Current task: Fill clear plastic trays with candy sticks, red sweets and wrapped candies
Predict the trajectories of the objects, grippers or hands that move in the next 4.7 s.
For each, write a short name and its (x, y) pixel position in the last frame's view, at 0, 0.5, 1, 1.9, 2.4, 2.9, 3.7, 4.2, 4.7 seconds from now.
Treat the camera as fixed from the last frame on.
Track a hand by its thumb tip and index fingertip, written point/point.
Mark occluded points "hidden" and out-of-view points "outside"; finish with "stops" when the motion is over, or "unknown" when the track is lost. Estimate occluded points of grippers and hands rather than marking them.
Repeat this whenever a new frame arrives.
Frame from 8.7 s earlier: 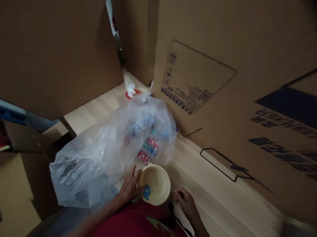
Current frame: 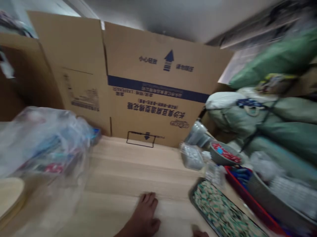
blue candy stick: hidden hidden hidden hidden hidden (224, 160) (153, 174) (146, 160) (146, 160)
thick stack of clear trays: (192, 157) (192, 157) (192, 157) (192, 157) (192, 157) (192, 157) (192, 157) (186, 155) (185, 158)
clear plastic tray: hidden hidden (178, 154) (154, 174) (156, 177) (158, 181) (153, 174) (149, 164) (149, 163)
left hand: (159, 226)/(160, 204) (155, 220)/(159, 202) (160, 201)/(159, 189) (150, 172)/(148, 167) unknown

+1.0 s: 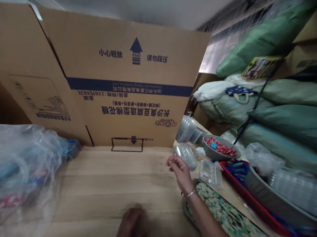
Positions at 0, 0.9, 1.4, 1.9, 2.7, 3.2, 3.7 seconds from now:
blue candy stick: hidden hidden hidden (214, 158) (140, 184) (132, 169) (132, 169)
thick stack of clear trays: (186, 157) (186, 157) (186, 157) (186, 157) (186, 157) (175, 157) (175, 160)
clear plastic tray: (161, 161) (139, 186) (141, 190) (144, 194) (137, 186) (135, 173) (133, 173)
left hand: (143, 222)/(144, 204) (133, 185)/(133, 178) unknown
right hand: (170, 160)/(169, 159) (195, 207)/(191, 206) (223, 155)/(224, 157) (209, 160)/(210, 162) (148, 180)/(146, 178) (184, 158)/(187, 154) unknown

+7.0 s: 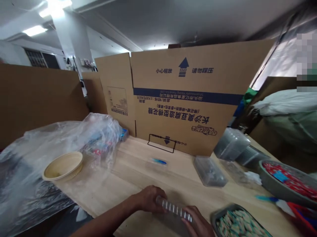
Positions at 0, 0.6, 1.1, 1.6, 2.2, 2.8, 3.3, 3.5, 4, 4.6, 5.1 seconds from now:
thick stack of clear trays: (209, 171) (209, 171) (209, 171) (209, 171) (209, 171) (209, 171) (214, 167) (231, 177) stops
clear plastic tray: (158, 165) (158, 165) (158, 162) (154, 156) (154, 156) (154, 156) (154, 156) (154, 156) (154, 156) (154, 156) (151, 152)
clear plastic tray: (174, 209) (177, 166) (180, 160) (175, 152) stops
clear plastic tray: hidden hidden hidden hidden hidden hidden hidden hidden (168, 202) (199, 182) (191, 168)
left hand: (164, 218)/(166, 204) (159, 217)/(156, 184) (158, 175)/(156, 166) (161, 209)/(164, 206) (158, 219)/(167, 205) (158, 213)/(163, 210) (164, 218)/(168, 217) (164, 221)/(167, 219) (171, 212)/(169, 215) (164, 203)/(165, 179) (161, 170)/(161, 159)
right hand: (186, 222)/(181, 213) (191, 185)/(187, 182) (173, 174)/(174, 169) (165, 212)/(167, 211) (165, 220)/(167, 211) unknown

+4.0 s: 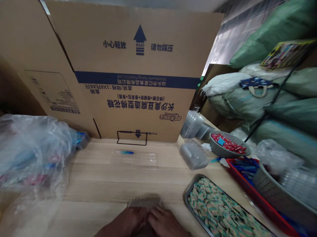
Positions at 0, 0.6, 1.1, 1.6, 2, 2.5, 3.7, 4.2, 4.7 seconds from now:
clear plastic tray: (125, 157) (125, 157) (122, 153) (119, 154) stops
clear plastic tray: (145, 207) (172, 172) (164, 157) (162, 154) stops
clear plastic tray: hidden hidden hidden hidden hidden (140, 215) (104, 170) stops
left hand: (148, 221)/(148, 223) (142, 206)/(139, 181) (135, 170)/(133, 158) (142, 219)/(146, 211) outside/(148, 213) (144, 224)/(142, 206) outside/(136, 214) outside/(139, 216) (129, 214)/(129, 204)
right hand: (145, 226)/(149, 222) (174, 163)/(168, 160) (161, 163)/(159, 154) (144, 225)/(150, 223) (143, 235)/(147, 236) (151, 215)/(149, 217) outside/(145, 225) (137, 235)/outside (150, 214)/(142, 205)

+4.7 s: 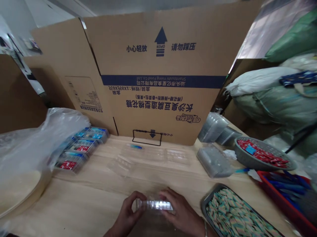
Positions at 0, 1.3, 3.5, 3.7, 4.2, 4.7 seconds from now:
clear plastic tray: (154, 205) (157, 173) stops
clear plastic tray: hidden hidden hidden hidden (157, 222) (151, 207)
clear plastic tray: hidden hidden hidden hidden (174, 226) (182, 212)
left hand: (144, 209)/(144, 199) outside/(157, 209) (156, 228)/(158, 220) (156, 235)/(159, 223) (155, 225)/(156, 208) (147, 208)/(148, 192)
right hand: (165, 214)/(157, 203) (152, 235)/outside outside/(166, 235) outside (173, 227)/(174, 227) (192, 211)/(186, 203)

